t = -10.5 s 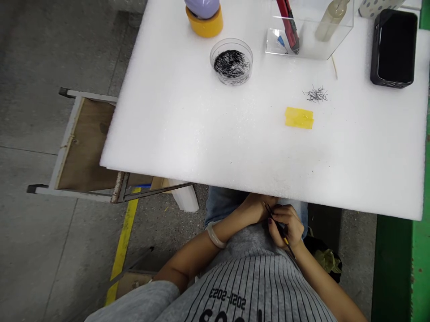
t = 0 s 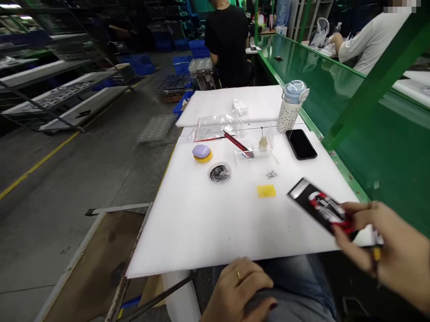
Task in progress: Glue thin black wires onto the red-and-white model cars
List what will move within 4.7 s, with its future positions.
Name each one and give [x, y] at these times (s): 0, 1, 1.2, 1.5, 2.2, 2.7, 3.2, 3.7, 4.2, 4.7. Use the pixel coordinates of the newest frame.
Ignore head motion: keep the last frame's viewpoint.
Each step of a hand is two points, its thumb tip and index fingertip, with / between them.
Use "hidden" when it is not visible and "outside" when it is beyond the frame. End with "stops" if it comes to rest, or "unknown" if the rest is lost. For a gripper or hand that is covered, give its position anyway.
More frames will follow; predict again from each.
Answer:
black tweezers with yellow band: [376, 250] [273, 138] [277, 132] [329, 177] [307, 215] [328, 171] [285, 134] [299, 160] [289, 159] [288, 160]
red-and-white model car on black base: [329, 211] [270, 234] [271, 233] [271, 234] [270, 235] [271, 235] [271, 235] [268, 237] [263, 225] [264, 225]
thin glue applicator needle: [262, 132] [264, 133] [265, 131] [284, 178] [281, 221] [288, 167] [267, 131] [261, 134] stops
left hand: [268, 292]/[268, 285] [271, 268]/[265, 219] [273, 280]/[262, 214] [273, 272]/[264, 212] [275, 271]/[262, 213] [272, 271]/[263, 214] [271, 275]/[264, 215] [272, 277]/[262, 215] [266, 255]/[260, 208] [268, 263]/[259, 209]
right hand: [319, 240]/[334, 245] [263, 133]/[266, 136] [266, 128]/[266, 132] [298, 160]/[306, 170] [289, 205]/[297, 211] [304, 157]/[308, 166] [272, 126]/[273, 130] [284, 156]/[281, 156] [272, 164]/[281, 166] [271, 165]/[280, 167]

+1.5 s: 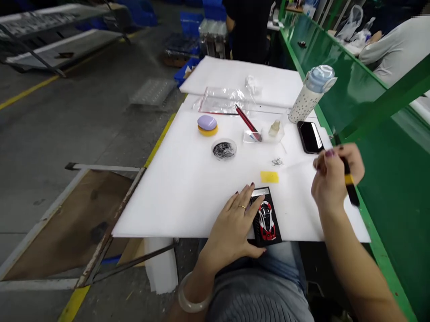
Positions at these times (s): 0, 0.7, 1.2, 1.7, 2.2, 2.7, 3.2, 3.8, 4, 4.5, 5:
black tweezers with yellow band: [346, 172] [310, 205] [347, 165] [304, 122] [311, 152] [299, 150] [298, 151] [299, 153] stops
red-and-white model car on black base: [266, 218] [265, 219] [266, 219] [265, 219] [265, 220] [266, 207] stops
thin glue applicator needle: [299, 165] [282, 207] [305, 154] [284, 116] [277, 118] stops
left hand: [261, 252]/[263, 197] [263, 251]/[262, 197] [261, 251]/[262, 198] [259, 254]/[262, 199] [262, 256]/[263, 199] [269, 234]/[263, 191] [269, 241]/[262, 192] [271, 242]/[262, 192] stops
right hand: [317, 149]/[321, 161] [292, 193]/[299, 200] [325, 147]/[325, 157] [292, 110]/[291, 115] [298, 144]/[291, 145] [282, 151]/[289, 156] [280, 152]/[287, 157] [286, 154]/[293, 158] stops

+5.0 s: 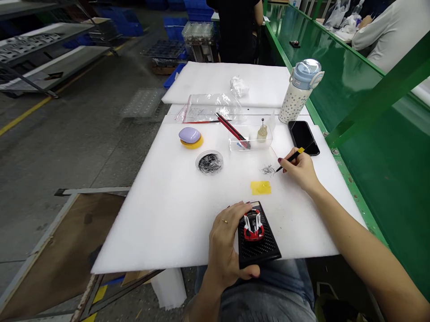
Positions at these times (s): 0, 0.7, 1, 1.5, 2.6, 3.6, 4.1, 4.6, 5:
black tweezers with yellow band: [294, 157] [303, 156] [300, 185] [296, 186] [299, 221] [295, 220] [295, 220] [295, 220] [315, 217]
red-and-white model car on black base: [255, 231] [255, 231] [255, 231] [256, 231] [257, 231] [258, 230] [257, 230] [258, 231] [267, 232]
thin black wire: hidden [271, 167] [266, 185] [265, 185] [263, 216] hidden hidden hidden hidden
left hand: [257, 282]/[252, 208] [258, 281]/[252, 208] [260, 284]/[253, 209] [262, 284]/[252, 208] [267, 282]/[252, 208] [267, 277]/[253, 208] [264, 265]/[253, 208] [270, 277]/[254, 208] [291, 282]/[258, 208]
right hand: [279, 160]/[286, 163] [281, 156]/[293, 160] [276, 183]/[288, 186] [271, 184]/[282, 189] [279, 216]/[290, 226] [276, 218]/[287, 225] [274, 218]/[286, 225] [275, 219]/[286, 226] [308, 205]/[304, 210]

